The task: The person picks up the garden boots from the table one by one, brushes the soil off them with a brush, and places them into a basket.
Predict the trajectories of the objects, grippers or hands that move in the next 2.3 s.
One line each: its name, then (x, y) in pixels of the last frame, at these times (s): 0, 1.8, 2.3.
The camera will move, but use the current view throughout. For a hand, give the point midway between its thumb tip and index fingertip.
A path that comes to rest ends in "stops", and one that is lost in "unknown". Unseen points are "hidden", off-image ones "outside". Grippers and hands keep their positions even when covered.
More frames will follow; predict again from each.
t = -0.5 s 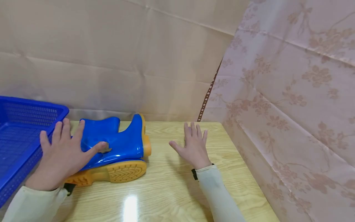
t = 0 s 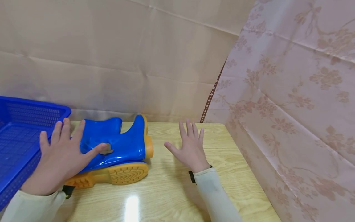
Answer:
left hand: (94, 132) (68, 154) unknown

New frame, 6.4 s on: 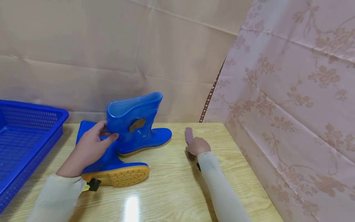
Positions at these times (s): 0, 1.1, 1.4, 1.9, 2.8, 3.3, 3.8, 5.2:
pink shoe brush: (190, 138) (173, 114) (164, 119) (153, 126) (151, 130) stops
left hand: (117, 127) (117, 127) (113, 123) (111, 123) (117, 121) (119, 123) stops
right hand: (190, 150) (172, 127) (168, 131) (163, 134) stops

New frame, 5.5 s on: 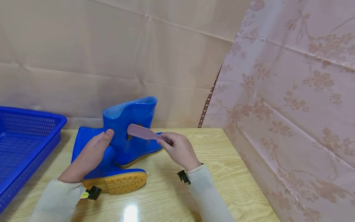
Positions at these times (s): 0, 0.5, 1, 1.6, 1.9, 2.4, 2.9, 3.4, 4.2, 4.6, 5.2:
pink shoe brush: (147, 134) (150, 135) (146, 136) (152, 138) (148, 137) (149, 142) (144, 136) (149, 138) (147, 134) (150, 141) (147, 133)
brown patch of soil: hidden (134, 132) (136, 128) (136, 131) (137, 129) (158, 156) stops
right hand: (158, 141) (161, 143) (157, 144) (163, 147) (158, 145) (159, 149) (156, 144) (159, 144) (157, 143) (161, 150) (159, 144)

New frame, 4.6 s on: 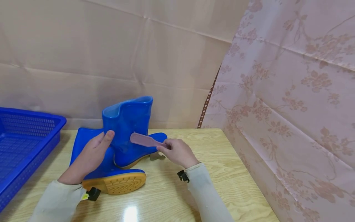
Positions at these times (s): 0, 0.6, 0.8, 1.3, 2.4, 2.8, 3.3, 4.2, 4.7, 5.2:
blue rubber boot with yellow sole: (130, 134) (131, 136) (130, 135) (132, 135) (133, 135) (133, 136) (130, 135) (122, 127) (126, 130) (124, 125)
pink shoe brush: (149, 142) (146, 134) (148, 136) (143, 139) (151, 125) (176, 116) stops
left hand: (114, 130) (116, 131) (114, 130) (116, 132) (119, 132) (124, 139) (121, 137) (109, 120) (110, 129) (105, 119)
right hand: (160, 150) (158, 145) (158, 147) (153, 148) (161, 141) (172, 133) (173, 132) stops

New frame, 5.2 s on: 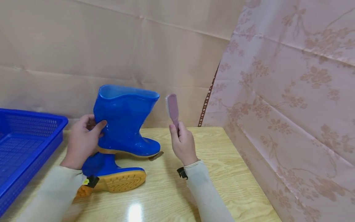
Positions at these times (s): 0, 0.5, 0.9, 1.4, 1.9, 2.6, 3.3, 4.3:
blue rubber boot with yellow sole: (123, 125) (119, 124) (114, 126) (117, 124) (122, 128) (120, 129) (117, 126) hidden
pink shoe brush: (174, 113) (173, 114) (170, 115) (174, 113) (171, 115) (167, 117) (168, 117) hidden
left hand: (105, 119) (100, 116) (97, 121) (96, 114) (104, 115) (100, 123) (101, 111) unknown

